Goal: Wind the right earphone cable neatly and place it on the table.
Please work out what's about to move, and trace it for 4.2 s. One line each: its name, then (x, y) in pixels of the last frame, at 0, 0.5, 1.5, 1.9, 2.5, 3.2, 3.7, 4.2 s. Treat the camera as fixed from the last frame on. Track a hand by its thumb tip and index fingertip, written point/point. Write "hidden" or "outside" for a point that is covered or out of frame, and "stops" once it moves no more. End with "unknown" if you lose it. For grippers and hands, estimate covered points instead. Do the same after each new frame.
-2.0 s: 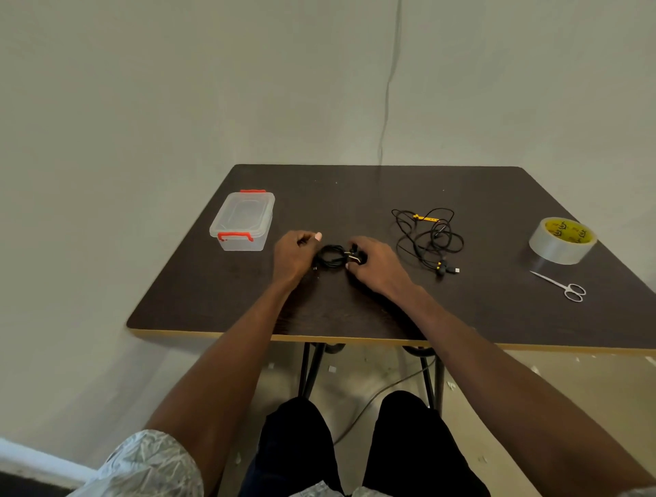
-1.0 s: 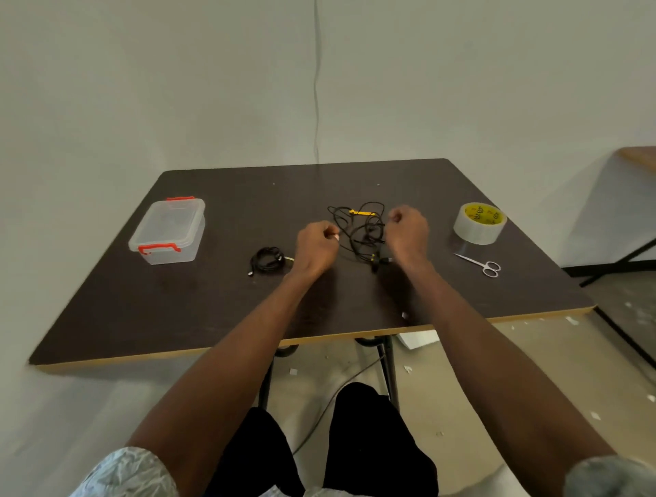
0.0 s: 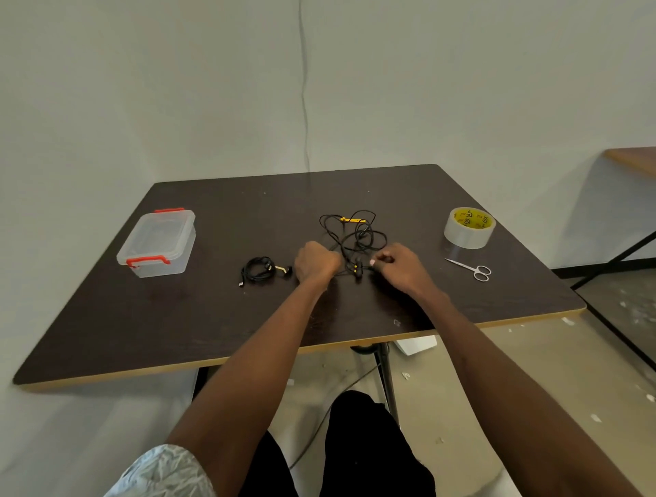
black earphones with yellow strap: (355, 238) (360, 233) (367, 228) (348, 229) (342, 234) (347, 242) (330, 242) (343, 236)
left hand: (327, 258)/(320, 260) (325, 233)/(330, 233) (283, 137)/(294, 143) (314, 154)/(325, 149) (310, 123)/(314, 103) (306, 159)/(319, 166) (288, 168)/(304, 164) (293, 116)/(312, 116)
right hand: (375, 261)/(373, 264) (424, 183)/(418, 178) (380, 91)/(375, 95) (335, 163)/(323, 136) (316, 192)/(307, 206) (330, 192)/(324, 198) (324, 169)/(317, 175) (329, 145)/(330, 157)

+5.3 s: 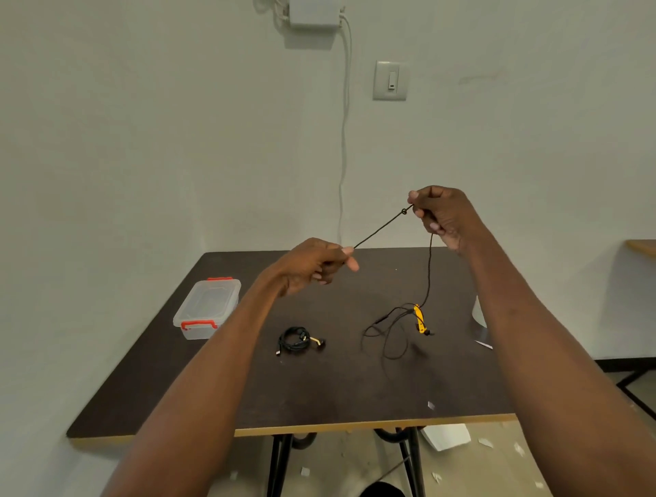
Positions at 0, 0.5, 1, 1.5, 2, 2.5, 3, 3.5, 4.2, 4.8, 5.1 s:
black earphones with yellow strap: (412, 313) (405, 321) (398, 319) (393, 321) (399, 318) (398, 319) (390, 314) (388, 312) (360, 338) (426, 276) (410, 292)
left hand: (353, 249)/(355, 270) (298, 212)/(304, 219) (306, 219)/(317, 220) (345, 242)/(337, 255) (317, 229)/(322, 241) (322, 235)/(324, 239) (327, 247)/(325, 249) (327, 230)/(339, 241) (307, 237)/(312, 228) (356, 254)/(364, 285) (330, 211)/(334, 228)
right hand: (413, 196)/(412, 204) (385, 223)/(379, 229) (359, 239)/(358, 245) (361, 232)/(358, 242) (400, 236)/(396, 247) (396, 250)/(401, 264) (349, 244)/(346, 247) (342, 241)/(345, 255) (351, 279)/(358, 293) (394, 207)/(397, 215) (386, 231)/(386, 243)

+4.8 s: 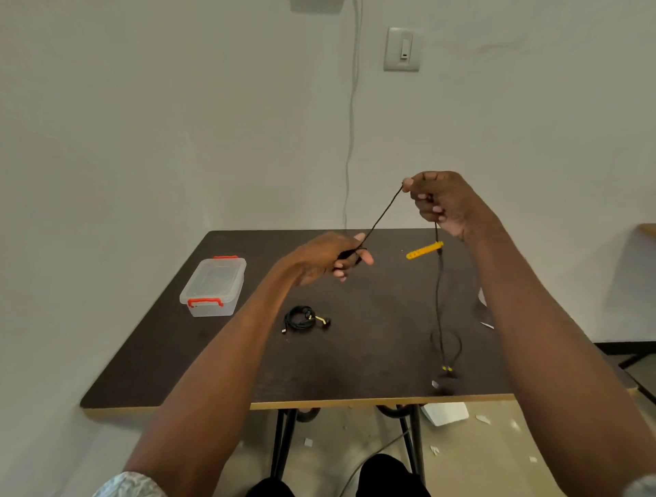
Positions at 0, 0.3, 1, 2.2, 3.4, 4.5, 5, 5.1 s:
black earphones with yellow strap: (437, 256) (420, 272) (392, 284) (337, 251) (365, 243) (334, 228) (390, 253) (364, 250)
left hand: (365, 233)/(373, 265) (339, 188)/(343, 206) (321, 203)/(333, 213) (320, 210)/(329, 210) (358, 211)/(376, 235) (332, 229)/(342, 224) (361, 224)/(369, 251) (361, 221)/(370, 251)
right hand: (406, 184)/(408, 193) (396, 209)/(396, 222) (361, 228)/(364, 244) (346, 259)/(343, 272) (368, 218)/(363, 229) (361, 245)/(358, 254) (375, 217)/(370, 227) (373, 218)/(368, 227)

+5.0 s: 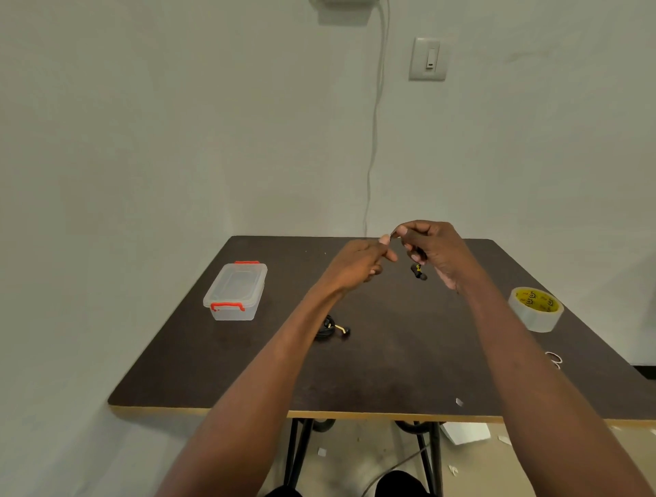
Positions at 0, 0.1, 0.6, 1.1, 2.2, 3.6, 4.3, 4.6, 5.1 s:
black earphones with yellow strap: (414, 264) (388, 260) (355, 242) (355, 270) (345, 274) (362, 262) (353, 282) (349, 270) (343, 279)
left hand: (385, 234)/(393, 261) (386, 232)/(394, 262) (349, 220)/(367, 219) (358, 249)/(375, 252) (346, 263)/(360, 260) (378, 251)/(372, 262) (353, 272)/(351, 276) (343, 260)/(348, 259) (332, 264)/(353, 267)
right hand: (399, 227)/(393, 237) (397, 228)/(392, 237) (375, 271)/(367, 276) (376, 271)/(381, 273) (378, 308)/(371, 297) (371, 251)/(364, 261) (357, 278)/(358, 281) (383, 262)/(371, 269) (388, 256)/(388, 266)

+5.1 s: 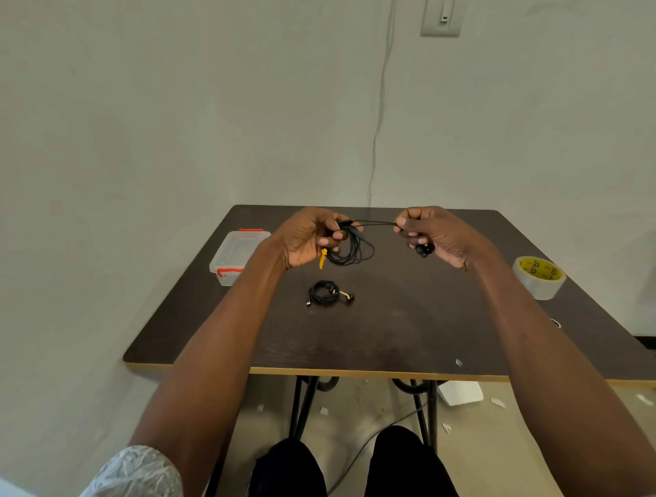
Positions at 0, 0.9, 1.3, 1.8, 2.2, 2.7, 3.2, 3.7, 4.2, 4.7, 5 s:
black earphones with yellow strap: (348, 244) (353, 234) (353, 246) (354, 255) (344, 250) (348, 249) (350, 252) (340, 229) (361, 225) stops
left hand: (339, 229)/(360, 233) (347, 216)/(359, 217) (348, 235)/(357, 234) (345, 244)/(355, 244) (341, 243)/(351, 238) (346, 246)/(354, 238) (348, 244)/(356, 238) (326, 213)/(339, 213) (345, 216)/(358, 210) (344, 209)/(357, 206) (342, 207)/(354, 203)
right hand: (395, 221)/(395, 232) (366, 236)/(364, 231) (366, 240)/(364, 233) (360, 245)/(362, 238) (356, 242)/(347, 248) (346, 250)/(339, 258) (353, 253)/(356, 252) (383, 229)/(380, 239) (367, 243)/(366, 240) (367, 235)/(371, 231) (359, 229)/(358, 226)

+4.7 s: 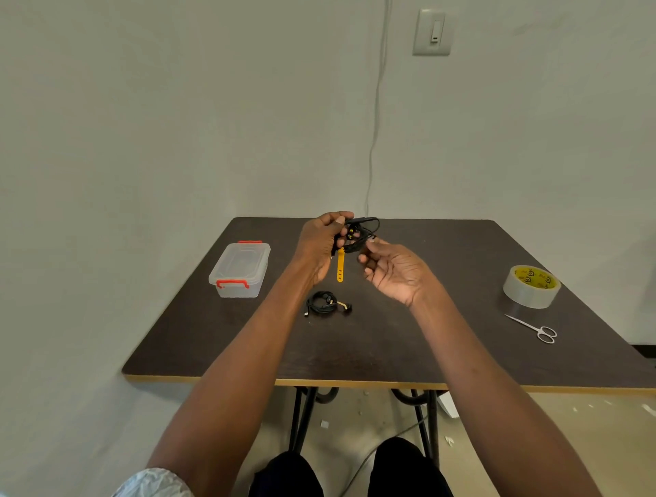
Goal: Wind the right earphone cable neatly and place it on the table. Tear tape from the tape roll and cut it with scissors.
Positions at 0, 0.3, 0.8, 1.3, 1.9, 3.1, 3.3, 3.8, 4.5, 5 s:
black earphones with yellow strap: (355, 235) (352, 234) (353, 237) (362, 247) (362, 263) (412, 314) (412, 313) (451, 311) stops
clear tape roll with yellow core: (532, 286) (532, 286) (532, 286) (532, 286) (532, 286) (532, 286) (532, 286) (532, 286) (533, 285) (512, 268)
left hand: (340, 221)/(353, 218) (338, 219)/(349, 215) (342, 225)/(350, 221) (352, 222)/(357, 227) (357, 245)/(359, 252) (399, 305)/(386, 303) (396, 298)/(382, 296) (432, 274)/(433, 277) (483, 281)/(488, 286) (452, 265)/(458, 265)
right hand: (362, 246)/(366, 242) (355, 240)/(353, 237) (365, 240)/(362, 242) (374, 252)/(371, 238) (379, 261)/(378, 258) (411, 303)/(416, 312) (417, 289)/(420, 302) (477, 277)/(475, 279) (548, 283)/(554, 296) (535, 285)/(522, 292)

